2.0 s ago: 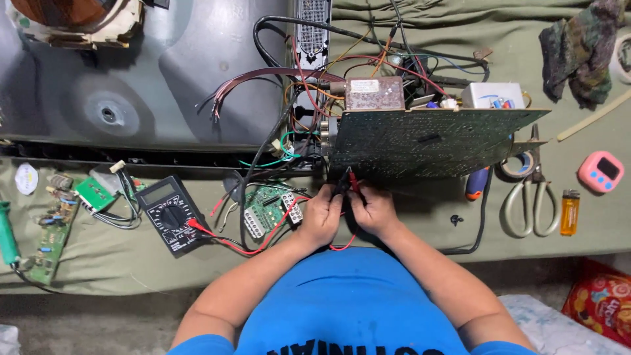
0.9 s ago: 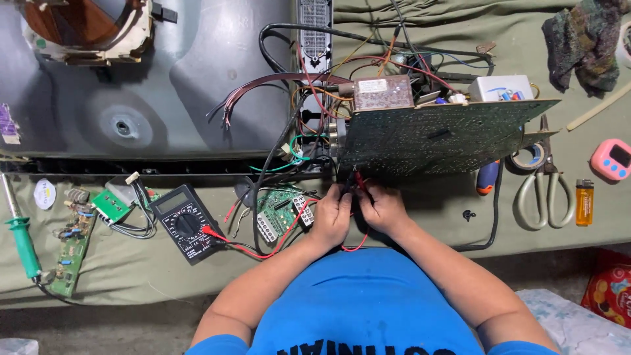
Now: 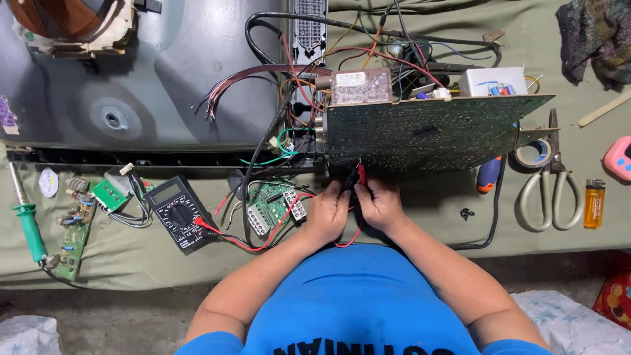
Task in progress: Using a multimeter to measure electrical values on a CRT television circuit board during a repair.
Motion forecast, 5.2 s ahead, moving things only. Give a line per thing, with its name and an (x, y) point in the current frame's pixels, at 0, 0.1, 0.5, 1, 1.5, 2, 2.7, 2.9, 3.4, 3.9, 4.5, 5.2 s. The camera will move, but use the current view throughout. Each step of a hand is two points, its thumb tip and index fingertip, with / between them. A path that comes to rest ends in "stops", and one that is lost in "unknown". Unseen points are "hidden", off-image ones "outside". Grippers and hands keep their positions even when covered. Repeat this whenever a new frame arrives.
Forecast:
right hand: (358, 186)/(361, 196) (357, 186)/(362, 197) (356, 187)/(359, 195) (356, 187)/(358, 193) (356, 187)/(359, 192) (354, 185)/(355, 191) (354, 186)/(353, 190) (354, 186)/(354, 189) (353, 186)/(355, 192) (364, 189)/(374, 205) stops

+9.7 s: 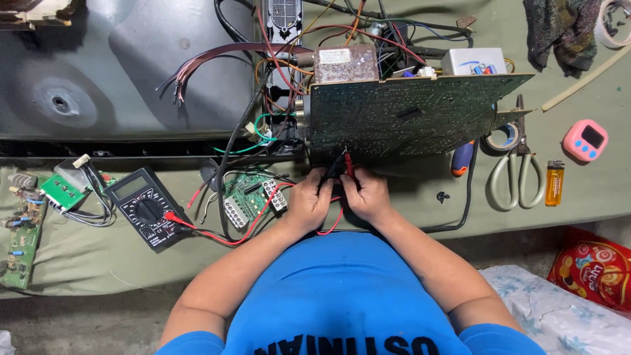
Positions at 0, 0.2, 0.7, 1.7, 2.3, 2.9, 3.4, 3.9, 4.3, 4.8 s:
right hand: (344, 175)/(348, 184) (346, 179)/(357, 193) stops

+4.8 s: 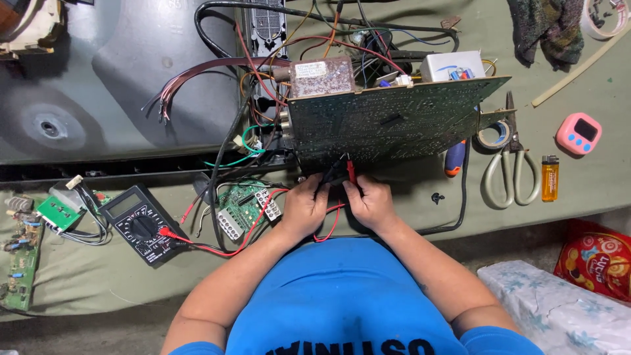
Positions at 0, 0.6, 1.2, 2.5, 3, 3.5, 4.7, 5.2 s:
red multimeter probe: (351, 172) (352, 173) (351, 172) (353, 175) (348, 172) (350, 172) (338, 175) (341, 174)
right hand: (345, 182)/(356, 198) (347, 183)/(359, 200) (348, 182)/(359, 199) (347, 184)/(358, 201) (341, 181)/(348, 196) (341, 181)/(350, 196) (333, 184)/(336, 189) (335, 183)/(334, 184)

